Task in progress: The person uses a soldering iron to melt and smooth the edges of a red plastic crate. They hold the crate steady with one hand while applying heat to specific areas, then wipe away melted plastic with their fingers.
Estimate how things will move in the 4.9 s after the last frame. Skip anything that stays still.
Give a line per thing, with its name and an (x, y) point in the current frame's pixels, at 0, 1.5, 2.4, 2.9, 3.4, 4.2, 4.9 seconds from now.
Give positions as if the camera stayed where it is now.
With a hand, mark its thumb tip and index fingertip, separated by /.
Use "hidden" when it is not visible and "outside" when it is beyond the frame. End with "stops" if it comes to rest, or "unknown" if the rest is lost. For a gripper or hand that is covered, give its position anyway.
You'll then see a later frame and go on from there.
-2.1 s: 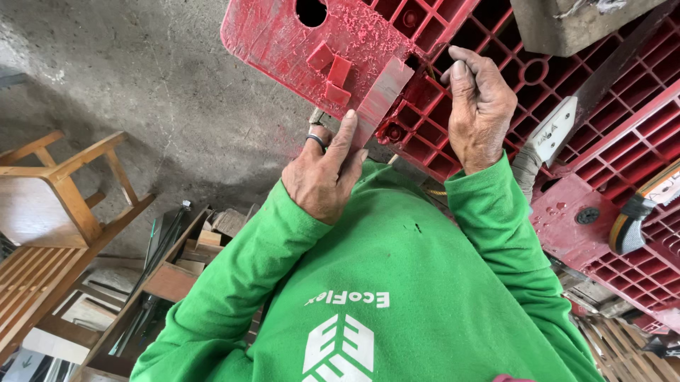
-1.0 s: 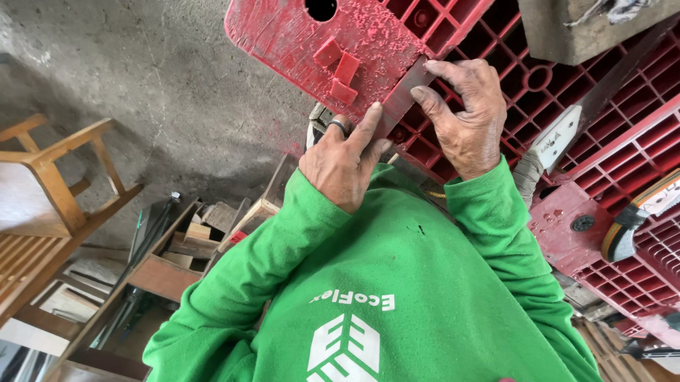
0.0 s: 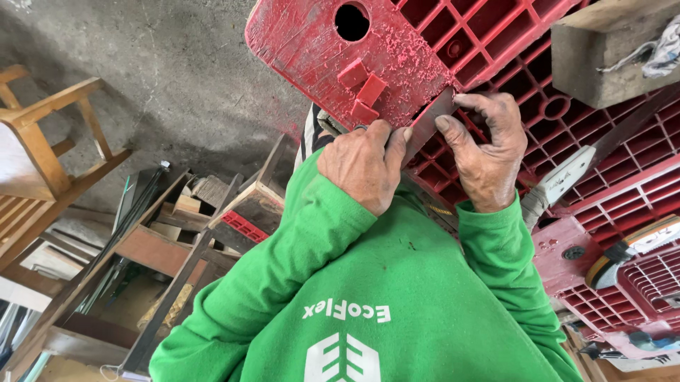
red plastic strip: (426, 124) (427, 124) (431, 120) (432, 111) (433, 107) (445, 145) (434, 113)
soldering iron with green and black handle: hidden hidden hidden hidden (503, 242) (503, 242) (505, 266)
left hand: (409, 133)/(383, 146) (400, 187)/(400, 133) (398, 168)/(406, 121) (401, 155)/(402, 107) (393, 153)/(399, 104) (425, 179)/(423, 144) (403, 154)/(406, 108)
right hand: (435, 121)/(461, 106) (439, 118)/(472, 101) (490, 97)/(485, 92) (491, 121)/(492, 106) (448, 167)/(451, 152) (505, 314)/(511, 306) (528, 288)/(520, 278)

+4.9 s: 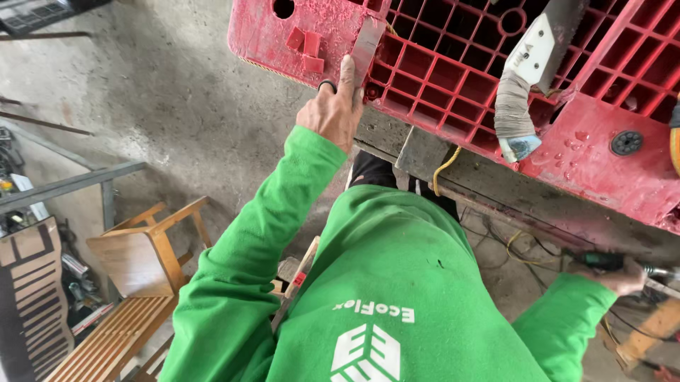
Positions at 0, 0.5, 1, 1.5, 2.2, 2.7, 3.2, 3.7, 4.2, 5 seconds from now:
soldering iron with green and black handle: (627, 265) (592, 202) (542, 112) (511, 112) (508, 82) (509, 70) (514, 71) (502, 72) (483, 82) (491, 80)
right hand: (643, 255)/(627, 249) (667, 332)/outside (507, 126)/(529, 80) (488, 115)/(485, 68) (491, 98)/(480, 51) (487, 95)/(476, 50) (490, 100)/(483, 57) (484, 95)/(472, 48) (492, 106)/(477, 56) (495, 106)/(482, 52)

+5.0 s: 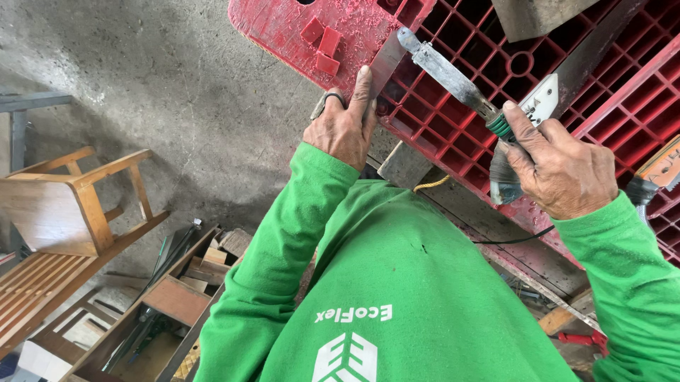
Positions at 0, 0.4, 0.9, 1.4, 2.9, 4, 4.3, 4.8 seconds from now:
soldering iron with green and black handle: (486, 110) (484, 111) (485, 121) (493, 111) (498, 104) (509, 113) (499, 112) (503, 107)
right hand: (502, 157)/(506, 105) (504, 162)/(514, 116) (501, 165)/(519, 116) (513, 151)/(520, 101) (518, 143)/(522, 94) (527, 153)/(540, 109) (520, 150)/(527, 113) (525, 145)/(531, 101)

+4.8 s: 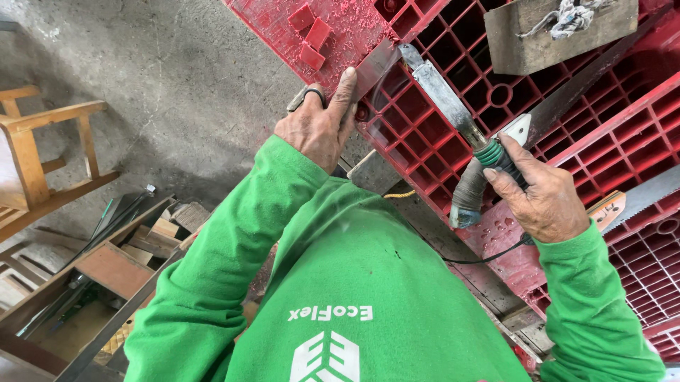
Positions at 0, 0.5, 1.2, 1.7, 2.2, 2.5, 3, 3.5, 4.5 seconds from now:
soldering iron with green and black handle: (475, 137) (469, 141) (467, 141) (469, 140) (467, 144) (464, 143) (460, 145) (454, 144) (575, 127)
left hand: (354, 114)/(349, 69) (354, 114)/(350, 68) (353, 113)/(348, 66) (353, 111)/(349, 66) (342, 109)/(349, 66) (345, 102)/(343, 66) (350, 90)/(348, 65) (345, 100)/(348, 61) (353, 108)/(351, 61)
right hand: (488, 178)/(501, 136) (479, 186)/(500, 141) (474, 186)/(499, 143) (476, 182)/(501, 140) (475, 183)/(499, 142) (471, 183)/(496, 143) (466, 185)/(493, 145) (460, 193)/(489, 153) (530, 178)/(624, 156)

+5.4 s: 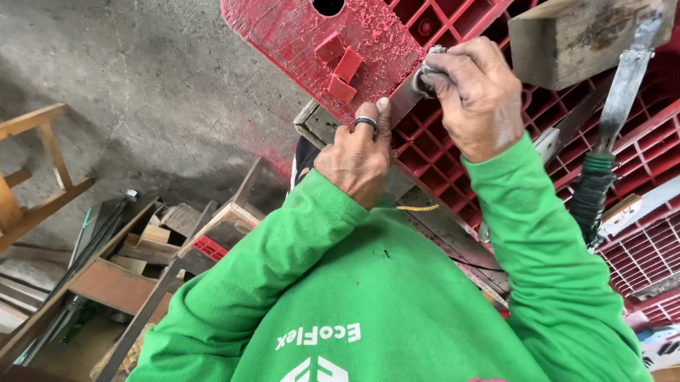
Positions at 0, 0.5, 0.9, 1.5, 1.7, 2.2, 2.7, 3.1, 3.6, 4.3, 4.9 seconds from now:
red plastic strip: (402, 103) (400, 99) (403, 95) (406, 106) (412, 109) (372, 166) (391, 175) (368, 146) (368, 140) (365, 123) (360, 112)
soldering iron with green and black handle: (605, 140) (605, 140) (605, 140) (605, 140) (605, 141) (605, 144) (607, 139) (622, 169) (546, 286) (426, 219) (410, 210)
small grey-white rag: (428, 70) (425, 69) (570, 18) (568, 56) (576, 35) (576, 42) hidden hidden hidden hidden hidden
left hand: (371, 151)/(377, 95) (371, 144)/(378, 92) (366, 141)/(378, 90) (382, 146)/(385, 97) (391, 153)/(394, 106) outside (377, 211)/(349, 163) (346, 163)/(329, 154) (343, 160)/(339, 147) (337, 162)/(337, 155) (331, 163)/(338, 151)
right hand: (432, 77)/(434, 62) (424, 74)/(428, 63) (576, 27)/(576, 14) (570, 56)/(587, 42) (577, 67)/(612, 27) (580, 219)/(623, 212) (557, 208)/(596, 205) (586, 238)/(587, 230) (486, 336)/(474, 316) (380, 268)/(387, 241) (363, 255)/(374, 231)

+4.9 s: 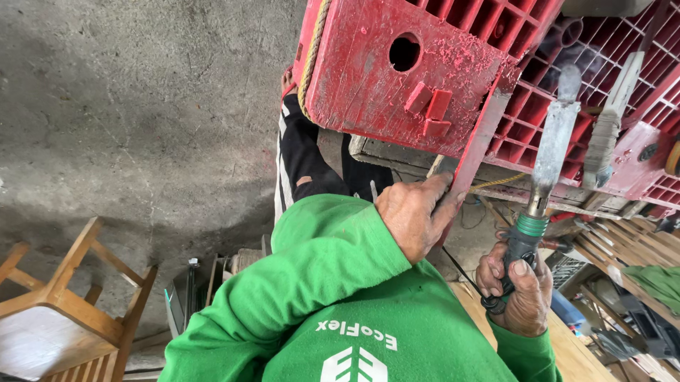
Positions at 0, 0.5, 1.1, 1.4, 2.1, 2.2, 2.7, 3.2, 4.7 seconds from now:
red plastic strip: (477, 145) (473, 145) (500, 146) (491, 154) (477, 153) (483, 150) (505, 141) (486, 125) (480, 131)
soldering iron with green and black handle: (538, 202) (551, 195) (587, 204) (546, 191) (527, 194) (534, 200) (522, 214) (530, 228) (507, 229)
left hand: (461, 202)/(452, 183) (450, 197)/(435, 159) (460, 198)/(478, 149) (461, 199)/(482, 152) (456, 199)/(475, 147) (457, 196)/(476, 149) (476, 188)/(479, 144) (455, 190)/(461, 137) (438, 191)/(457, 136)
right hand: (519, 266)/(503, 233) (532, 259)/(515, 226) (550, 244)/(533, 216) (526, 236)/(508, 213) (506, 235)/(497, 206) (511, 240)/(507, 210) (517, 254)/(527, 223) (533, 278)/(547, 241) (513, 281)/(526, 248)

